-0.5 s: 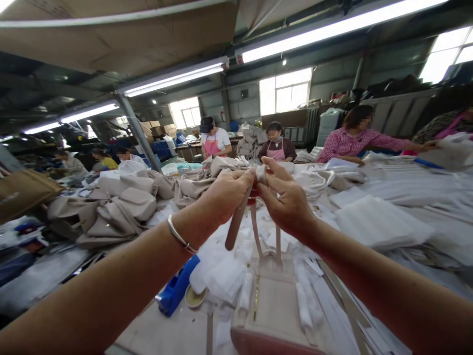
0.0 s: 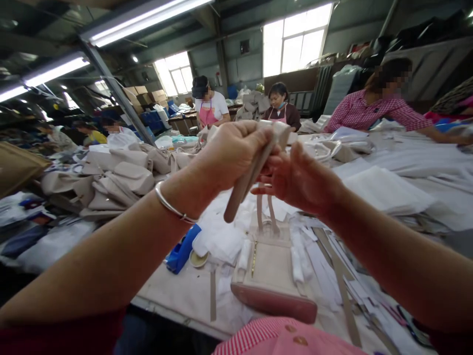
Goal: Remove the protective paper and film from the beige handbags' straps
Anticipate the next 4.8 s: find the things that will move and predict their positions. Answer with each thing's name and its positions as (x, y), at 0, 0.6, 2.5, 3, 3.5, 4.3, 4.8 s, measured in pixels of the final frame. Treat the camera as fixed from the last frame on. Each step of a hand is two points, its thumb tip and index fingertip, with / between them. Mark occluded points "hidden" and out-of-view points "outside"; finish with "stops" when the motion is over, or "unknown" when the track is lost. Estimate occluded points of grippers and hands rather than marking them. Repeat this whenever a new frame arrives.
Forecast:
beige handbag with straps: (272, 268) (269, 262) hidden (277, 228) (276, 259) (265, 248) (264, 253)
white protective film strip: hidden hidden (241, 172) (272, 240) (248, 329) (245, 244) (242, 246)
left hand: (270, 126)/(275, 141) (269, 257)/(270, 272) (244, 173)/(242, 177) (266, 261)/(269, 261) outside (247, 254)/(249, 260) (239, 248)/(245, 254)
right hand: (292, 132)/(252, 154) (271, 232)/(265, 234) unknown

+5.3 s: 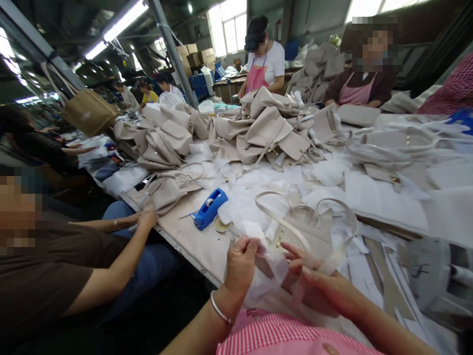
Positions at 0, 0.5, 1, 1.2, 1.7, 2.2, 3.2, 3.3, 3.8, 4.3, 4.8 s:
beige handbag with straps: (307, 247) (298, 251) (294, 237) (297, 233) (309, 247) (316, 266) (310, 247) (310, 246) (314, 251) (321, 259) (323, 258)
white protective film strip: (268, 258) (291, 276) (283, 269) (282, 267) (271, 278) (273, 273) (283, 272) (284, 272) (278, 265) (277, 272) (281, 274)
left hand: (261, 240)/(263, 249) (240, 307)/(243, 309) (231, 235)/(222, 223) (233, 230)/(230, 227) (280, 247)/(281, 257) (277, 255)/(278, 263) (267, 239)/(268, 249) (268, 238)/(268, 250) (280, 249)/(280, 255) (284, 257)/(277, 264) (288, 263)/(282, 267)
right hand: (303, 272)/(289, 272) (302, 249)/(293, 248) (297, 243)/(288, 244) (297, 242)/(287, 242) (295, 257)/(283, 255) (319, 231)/(309, 231) (293, 245)/(301, 256) (294, 246)/(302, 257) (306, 239)/(300, 246) (322, 219)/(313, 220) (309, 216)/(309, 223)

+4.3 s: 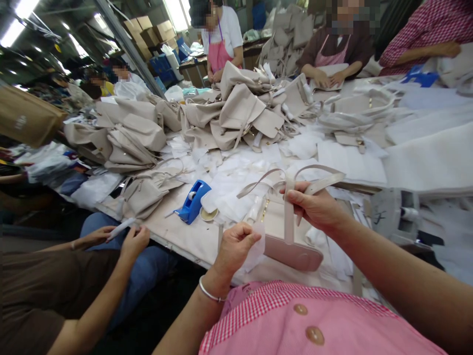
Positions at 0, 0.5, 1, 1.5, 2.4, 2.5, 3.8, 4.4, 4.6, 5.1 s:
beige handbag with straps: (288, 229) (290, 228) (290, 229) (289, 229) (288, 218) (288, 220) (272, 228) (272, 230) (275, 232) (282, 242)
white protective film strip: (255, 248) (258, 250) (257, 248) (258, 248) (258, 256) (260, 255) (295, 263) (297, 257) (298, 263) (313, 268)
long white protective film strip: hidden hidden hidden hidden hidden hidden hidden (198, 225) (69, 277) (161, 280)
left hand: (260, 234)/(254, 241) (264, 239)/(259, 244) (261, 238)/(256, 243) (262, 238)/(258, 243) (265, 235)/(265, 240) (266, 235)/(267, 239) (238, 238)/(240, 237) (191, 231)/(192, 234) (39, 285)/(35, 290) unknown
right hand: (285, 193)/(281, 195) (274, 192)/(277, 199) (276, 189)/(281, 197) (273, 193)/(276, 200) (263, 222)/(268, 231) (265, 224)/(269, 233) (284, 225)/(280, 229) (293, 214)/(288, 217) (290, 217)/(284, 220) (304, 220)/(292, 221)

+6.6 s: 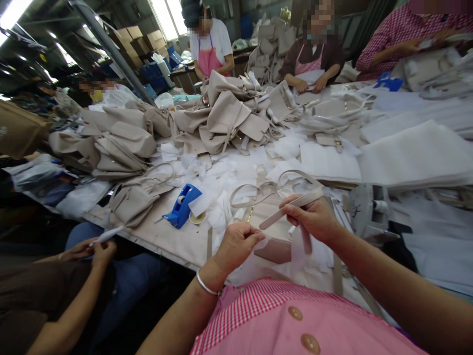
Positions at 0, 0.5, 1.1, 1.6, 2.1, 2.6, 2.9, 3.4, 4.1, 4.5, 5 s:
beige handbag with straps: (272, 225) (270, 226) (267, 221) (265, 225) (263, 225) (265, 218) (266, 229) (270, 231) (267, 237) stops
white protective film strip: (298, 251) (294, 253) (289, 263) (278, 269) (264, 261) hidden hidden hidden hidden hidden hidden
long white protective film strip: (251, 261) (250, 264) (246, 268) (244, 267) (250, 260) (254, 258) (251, 269) (248, 247) (247, 227) (245, 226) (238, 231)
left hand: (262, 235)/(262, 239) (262, 240)/(263, 242) (263, 233)/(266, 239) (261, 229)/(264, 234) (253, 226)/(256, 231) (256, 229)/(261, 237) (258, 246)/(259, 253) (247, 227)/(249, 229) (240, 219)/(241, 232) (244, 214)/(244, 225) (246, 202)/(247, 201)
right hand: (284, 207)/(281, 209) (277, 214)/(275, 215) (266, 225)/(261, 226) (261, 227)/(249, 223) (266, 212)/(250, 206) (257, 233)/(245, 218) (267, 189)/(251, 190) (255, 191)/(255, 196) (254, 182)/(251, 192) (251, 194)/(244, 202) (241, 210)/(239, 212)

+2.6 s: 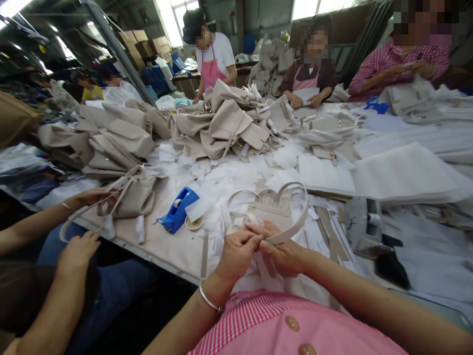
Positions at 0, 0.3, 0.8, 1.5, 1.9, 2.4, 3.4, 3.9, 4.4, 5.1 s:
beige handbag with straps: (270, 225) (271, 237) (275, 239) (273, 245) (272, 243) (272, 241) (284, 210) (272, 239) (267, 245) (273, 241)
long white protective film strip: (259, 266) (255, 278) (252, 255) (253, 234) (250, 232) (243, 238) (258, 219) (245, 231) (245, 258) (241, 255)
left hand: (261, 237)/(265, 245) (262, 254)/(263, 261) (251, 233)/(252, 236) (246, 225)/(246, 239) (249, 220)/(248, 232) (253, 208)/(252, 207) (256, 226)/(258, 233) (223, 254)/(225, 249) (250, 265)/(254, 241) (255, 216)/(258, 229)
right hand: (263, 241)/(248, 224) (273, 196)/(255, 196) (261, 197)/(261, 202) (261, 188)/(257, 198) (259, 200)/(250, 208) (247, 215)/(243, 218) (263, 203)/(258, 200) (269, 189)/(259, 195) (261, 202)/(254, 213) (266, 196)/(252, 203)

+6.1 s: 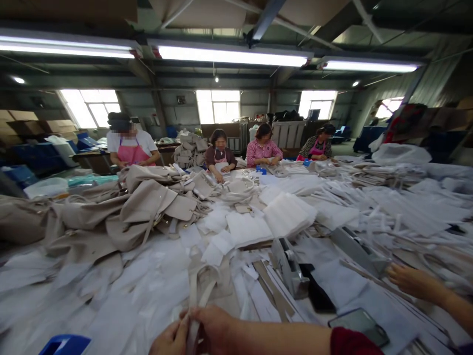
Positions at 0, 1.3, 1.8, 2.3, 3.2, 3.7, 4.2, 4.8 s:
beige handbag with straps: hidden (205, 334) (210, 309) (217, 345) (216, 334) (218, 345) (215, 345) outside
long white protective film strip: hidden outside (190, 334) outside outside outside outside outside

